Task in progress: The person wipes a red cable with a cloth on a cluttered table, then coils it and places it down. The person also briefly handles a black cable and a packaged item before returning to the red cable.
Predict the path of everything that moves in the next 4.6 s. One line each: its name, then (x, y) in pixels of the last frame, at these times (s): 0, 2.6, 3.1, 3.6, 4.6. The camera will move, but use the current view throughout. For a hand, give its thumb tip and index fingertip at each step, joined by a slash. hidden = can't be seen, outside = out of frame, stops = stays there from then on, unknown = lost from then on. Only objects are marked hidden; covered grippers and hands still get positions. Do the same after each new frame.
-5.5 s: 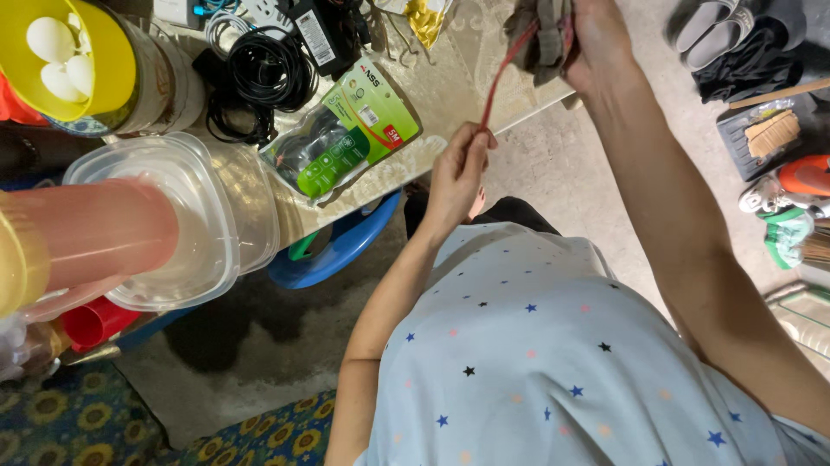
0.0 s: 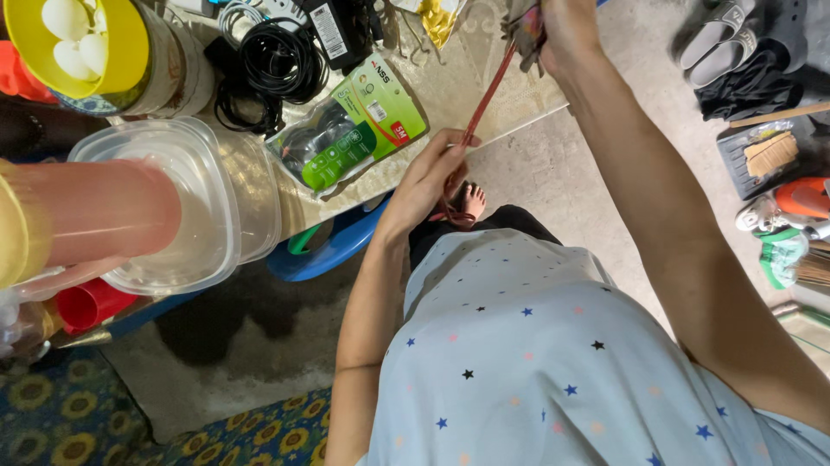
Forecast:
red cable: (490, 93) hidden hidden (461, 54) (467, 45)

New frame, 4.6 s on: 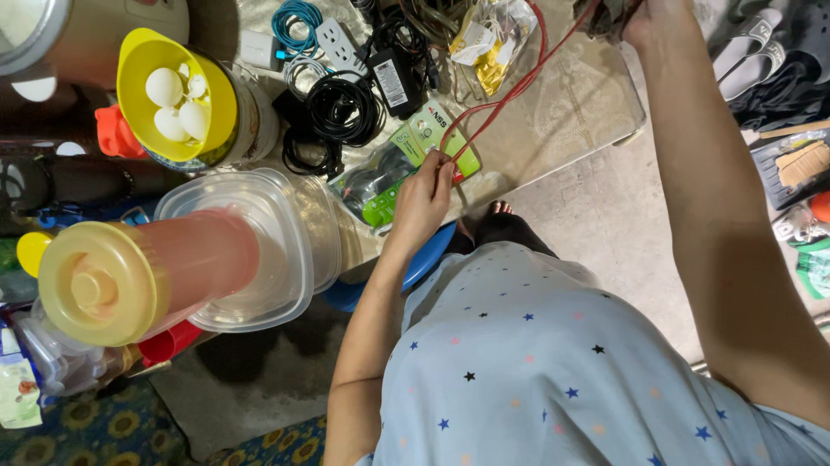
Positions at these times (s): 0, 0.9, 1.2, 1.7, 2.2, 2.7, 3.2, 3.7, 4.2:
red cable: (506, 97) (469, 126) (498, 124) (487, 131) (504, 85) (503, 84) (504, 93) (504, 68) (485, 73)
grey, yellow and purple cloth: hidden (517, 110) (553, 81) (520, 77) (595, 100) (568, 94) stops
left hand: (448, 166)/(447, 165) (472, 182)/(471, 184) (468, 194)/(469, 198) (486, 139)/(490, 147) (458, 89)/(472, 105) (466, 88)/(486, 102) (446, 71)/(467, 84) (375, 81)/(397, 91) (397, 99)/(418, 109)

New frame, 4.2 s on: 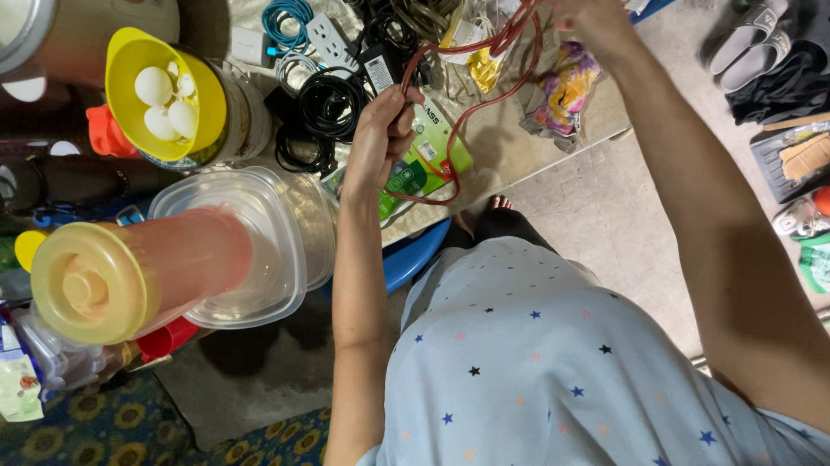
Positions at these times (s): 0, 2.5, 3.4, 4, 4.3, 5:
red cable: (486, 65) (492, 77) (500, 90) (511, 105) (519, 101) (554, 107)
grey, yellow and purple cloth: (562, 93) (562, 93) (585, 98) (587, 72) (605, 63) (626, 109)
left hand: (396, 92)/(418, 102) (436, 134)/(453, 144) (460, 140)/(475, 154) (524, 157)/(521, 169) (531, 145)/(526, 157) (525, 134)/(521, 148)
right hand: (558, 9)/outside outside (595, 94)/(589, 64) (586, 54)/(564, 50) (601, 49)/(585, 38) unknown

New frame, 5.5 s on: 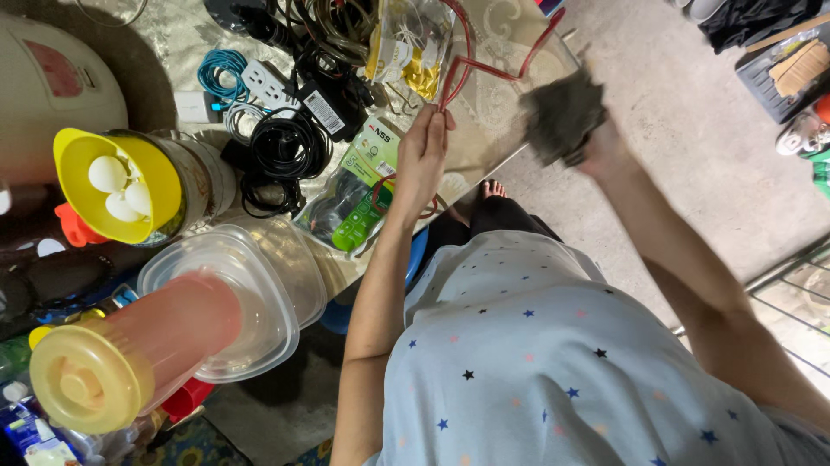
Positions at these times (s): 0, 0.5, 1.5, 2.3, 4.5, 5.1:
red cable: (462, 71) (468, 119) (464, 110) (457, 100) (447, 92) (441, 110)
grey, yellow and purple cloth: (563, 116) (514, 52) (543, 36) (517, 39) (617, 38) (501, 70)
left hand: (439, 117)/(450, 130) (470, 168)/(469, 179) (462, 161)/(461, 169) (434, 154)/(434, 130) (421, 142)/(434, 153) (465, 174)/(469, 189)
right hand: (582, 77)/(545, 88) (541, 17)/(510, 26) (571, 0)/(534, 5) outside outside (512, 67)/(497, 70)

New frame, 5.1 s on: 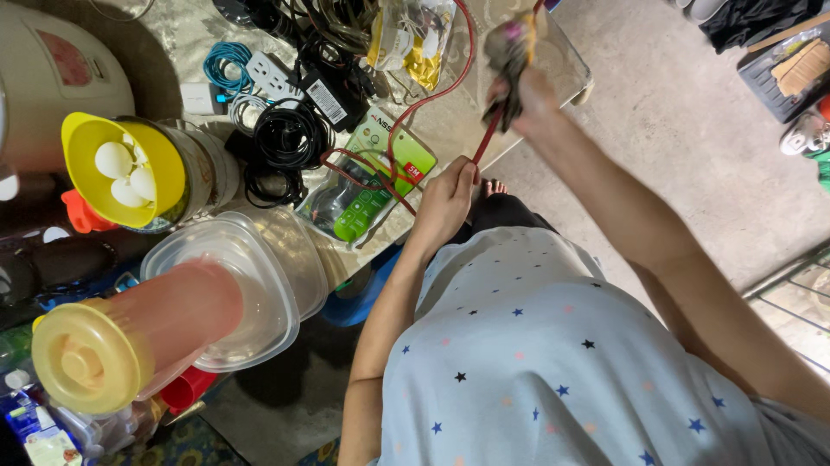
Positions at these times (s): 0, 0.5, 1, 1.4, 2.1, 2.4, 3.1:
red cable: (447, 104) (448, 110) (454, 93) (456, 89) (455, 105) (455, 83) (445, 92)
grey, yellow and purple cloth: (508, 65) (596, 8) (637, 22) (519, 121) (562, 12) (569, 13) (532, 12)
left hand: (470, 166)/(473, 181) (420, 177)/(429, 200) (423, 132)/(438, 146) (430, 124)/(450, 135) (454, 173)/(460, 193) (448, 130)/(460, 144) (460, 132)/(473, 149)
right hand: (519, 64)/(503, 67) outside outside (537, 87)/(507, 99) outside outside outside

